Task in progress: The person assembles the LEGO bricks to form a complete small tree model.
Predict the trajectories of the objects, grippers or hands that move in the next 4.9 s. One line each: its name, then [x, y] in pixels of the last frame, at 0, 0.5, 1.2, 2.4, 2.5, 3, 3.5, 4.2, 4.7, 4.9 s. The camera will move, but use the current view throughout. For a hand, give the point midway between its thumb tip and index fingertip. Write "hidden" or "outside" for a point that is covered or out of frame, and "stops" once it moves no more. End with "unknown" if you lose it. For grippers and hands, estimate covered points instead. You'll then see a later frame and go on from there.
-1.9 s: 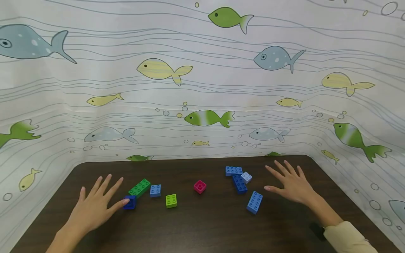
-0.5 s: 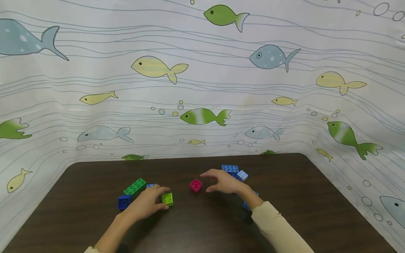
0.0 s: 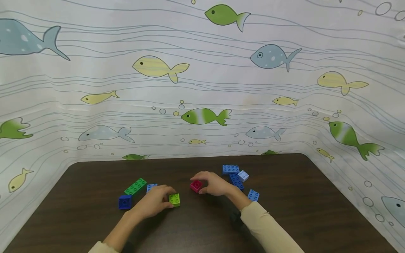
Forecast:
lime green square brick: [174, 200] [187, 196] [190, 195] [190, 195] [190, 195] [193, 195] [194, 197] stops
magenta square brick: [196, 186] [202, 187] [205, 188] [207, 191] [207, 191] [206, 187] [198, 190] stops
left hand: [171, 202] [183, 199] [184, 197] [183, 198] [183, 198] [186, 198] [187, 198] [187, 195] stops
right hand: [191, 188] [197, 188] [197, 191] [201, 193] [202, 193] [203, 187] [196, 192] [193, 194] stops

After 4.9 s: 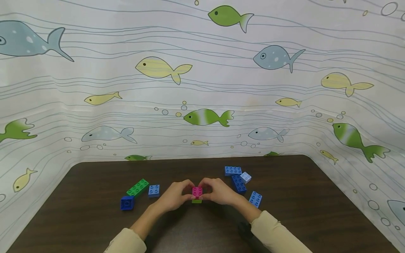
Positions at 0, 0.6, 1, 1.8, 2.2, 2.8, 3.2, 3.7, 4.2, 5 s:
light blue square brick: [154, 190] [154, 190] [154, 190] [154, 190] [154, 190] [154, 190] [154, 190] [154, 191] [154, 190] [177, 188]
left hand: [191, 195] [192, 197] [192, 197] [192, 197] [192, 198] [191, 197] [169, 182] [154, 189] [151, 192] [174, 189]

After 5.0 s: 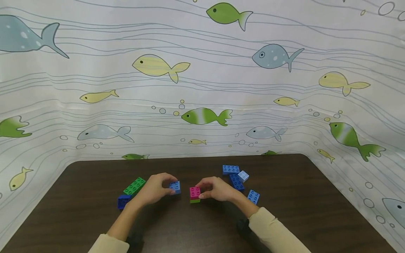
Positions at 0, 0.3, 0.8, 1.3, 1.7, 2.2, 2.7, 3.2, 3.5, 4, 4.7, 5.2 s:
light blue square brick: [175, 188] [190, 188] [194, 189] stops
left hand: [171, 188] [187, 188] [192, 190] [193, 190] [194, 189] [194, 191] [192, 191] stops
right hand: [193, 195] [193, 194] [195, 194] [196, 195] [196, 196] [196, 195] [195, 192] [194, 192] [194, 192] [195, 193] [213, 187] [244, 202]

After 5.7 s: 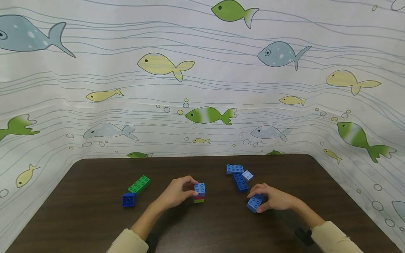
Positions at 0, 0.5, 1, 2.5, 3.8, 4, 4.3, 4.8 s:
long light blue brick: [256, 202] [250, 197] [219, 185] [209, 184] stops
left hand: [194, 191] [194, 191] [194, 191] [194, 191] [193, 190] [181, 182] [150, 177] [139, 184]
right hand: [250, 207] [243, 201] [211, 188] [200, 188] stops

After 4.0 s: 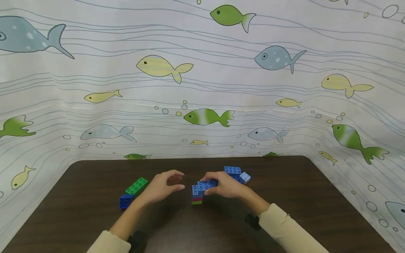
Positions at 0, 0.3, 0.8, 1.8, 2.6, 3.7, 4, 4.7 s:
long green brick: [137, 186] [137, 186] [139, 186] [149, 187] [176, 187] [188, 186] stops
left hand: [179, 183] [148, 178] [136, 185] [145, 189] [172, 188] [184, 188] stops

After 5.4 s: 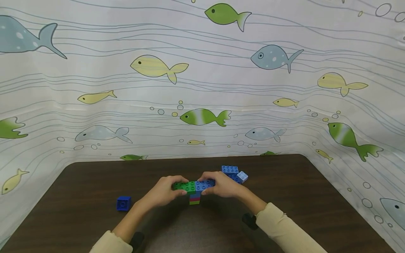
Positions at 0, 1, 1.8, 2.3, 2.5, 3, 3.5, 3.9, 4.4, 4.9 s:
right hand: [196, 190] [196, 187] [224, 175] [231, 183] [231, 184] [235, 185] [232, 185] [228, 187] [229, 187] [229, 180]

